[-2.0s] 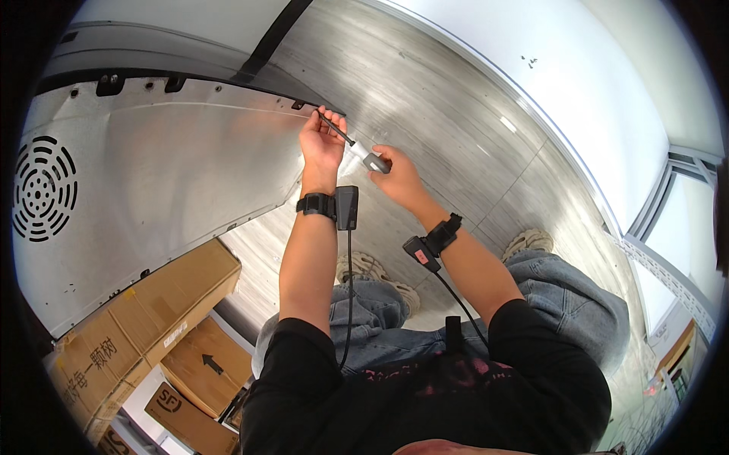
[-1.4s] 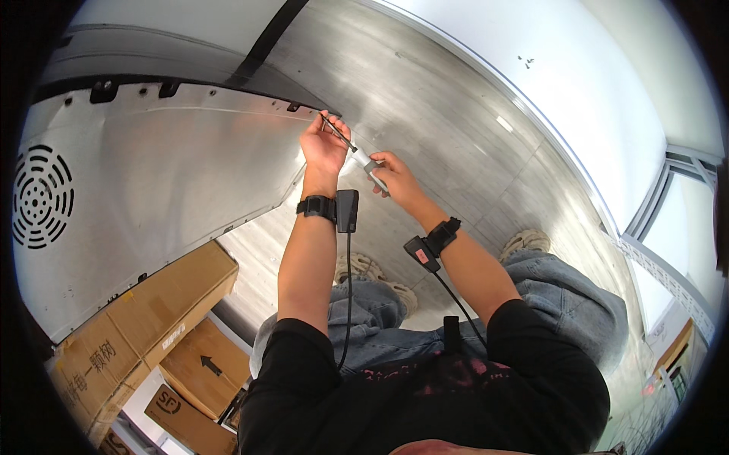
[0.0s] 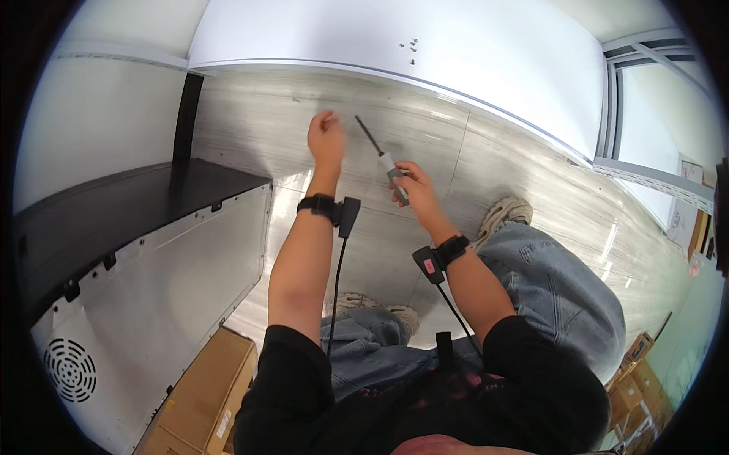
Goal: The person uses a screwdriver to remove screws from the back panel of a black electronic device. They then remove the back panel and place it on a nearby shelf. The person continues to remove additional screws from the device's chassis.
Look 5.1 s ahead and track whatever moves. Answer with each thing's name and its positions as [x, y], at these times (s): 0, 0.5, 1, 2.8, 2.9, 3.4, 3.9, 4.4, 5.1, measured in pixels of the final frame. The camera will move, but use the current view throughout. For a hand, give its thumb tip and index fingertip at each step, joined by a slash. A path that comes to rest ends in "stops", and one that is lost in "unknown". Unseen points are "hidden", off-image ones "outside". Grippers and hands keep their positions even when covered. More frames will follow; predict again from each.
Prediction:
gray-handled screwdriver: [386, 162] [322, 206] [311, 203] stops
left hand: [335, 116]/[333, 114] [281, 186]/[290, 178] [273, 187]/[277, 183] [278, 183]/[276, 186] [278, 183]/[276, 186] [278, 182]/[278, 185] [277, 182]/[276, 184] [275, 182]/[277, 183] [270, 185]/[276, 181]
right hand: [399, 178]/[393, 167] [338, 220]/[339, 208] [329, 210]/[330, 210] [333, 213]/[332, 196] [333, 212]/[333, 196] [329, 216]/[330, 198] [327, 214]/[329, 196] [324, 218]/[326, 201] [326, 215]/[327, 202]

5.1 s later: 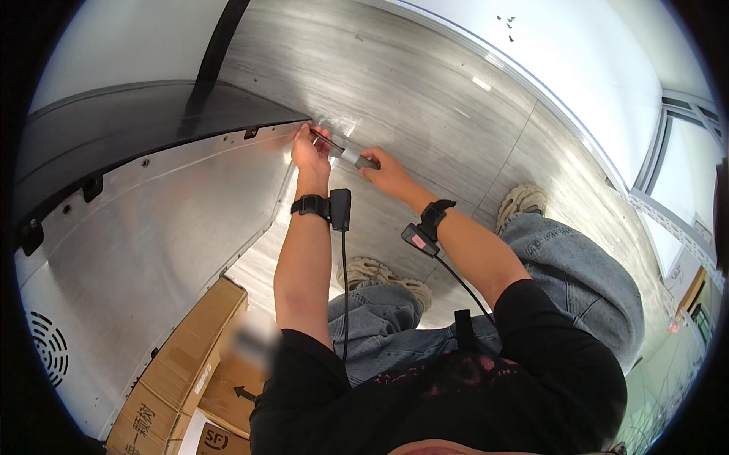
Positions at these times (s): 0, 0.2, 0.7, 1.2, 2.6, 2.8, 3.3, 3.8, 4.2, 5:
gray-handled screwdriver: [350, 155] [369, 144] [471, 121] [473, 130] [192, 416] [187, 439] [189, 444] [184, 443] [184, 450] [186, 439]
small screw: [309, 129] [325, 107] [461, 22] [482, 35] hidden hidden hidden hidden hidden hidden
left hand: [304, 124]/[312, 122] [321, 106]/[329, 103] [460, 24]/[458, 24] [480, 38]/[479, 29] [133, 392]/[127, 376] [129, 411]/[117, 394] [130, 416]/[118, 399] [127, 411]/[116, 397] [130, 418]/[123, 406] [132, 413]/[124, 403]
right hand: [362, 169]/[364, 156] [381, 158]/[380, 149] [479, 140]/[475, 131] [481, 149]/[476, 139] [242, 437]/[208, 422] outside/[201, 448] outside/[204, 454] outside outside outside

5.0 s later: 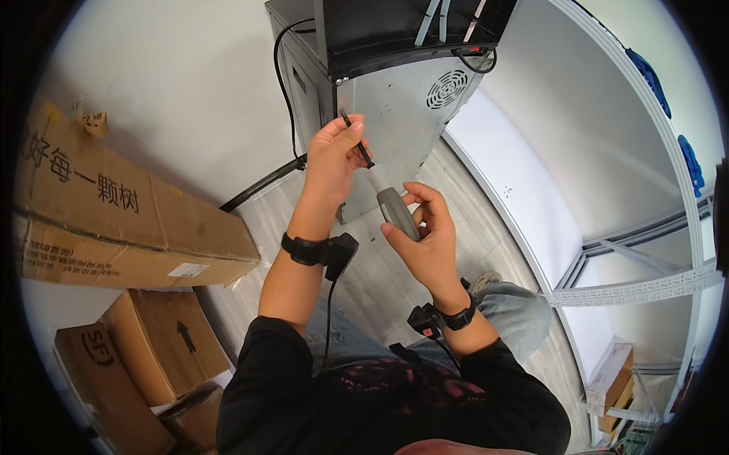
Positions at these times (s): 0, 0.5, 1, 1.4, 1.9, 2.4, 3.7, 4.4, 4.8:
gray-handled screwdriver: [377, 179] [373, 182] [375, 182] [372, 184] [370, 186] [373, 185] [513, 176] [517, 217] [517, 214]
small screw: [342, 110] [343, 110] [342, 110] [343, 110] [341, 110] [342, 109] [465, 138] [496, 188] [489, 187]
left hand: [356, 124]/[363, 118] [356, 123]/[363, 117] [356, 121]/[362, 115] [356, 120]/[363, 115] [354, 122]/[361, 116] [354, 122]/[360, 115] [467, 137]/[469, 138] [494, 189]/[491, 188] [487, 190]/[486, 186]
right hand: [391, 223]/[406, 185] [380, 227]/[390, 190] [381, 220]/[388, 187] [385, 213]/[379, 191] [385, 212]/[376, 192] [386, 212]/[378, 192] [533, 188]/[525, 182] [523, 224]/[520, 222] [523, 222]/[520, 220]

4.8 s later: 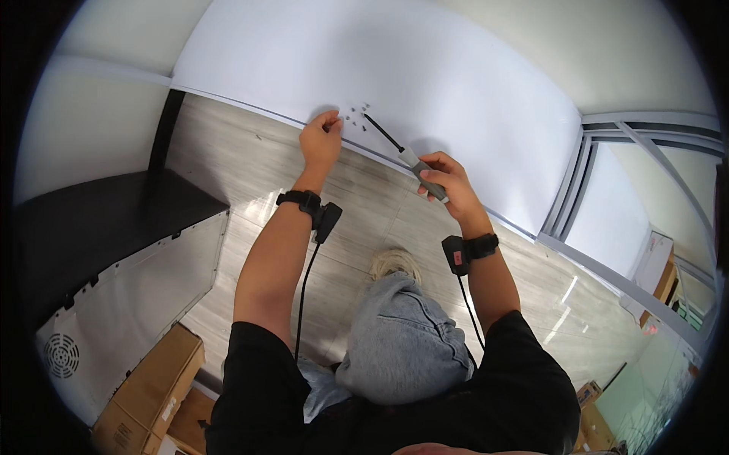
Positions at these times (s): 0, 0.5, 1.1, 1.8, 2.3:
gray-handled screwdriver: [409, 157] [189, 283] [167, 417] [160, 416] [161, 414]
left hand: [339, 122]/[335, 114] [133, 270]/[146, 240] [123, 394]/[117, 378] stops
right hand: [425, 172]/[421, 162] [215, 316]/[199, 286] [185, 436]/[173, 418] [176, 438]/[167, 421] [183, 439]/[168, 416]

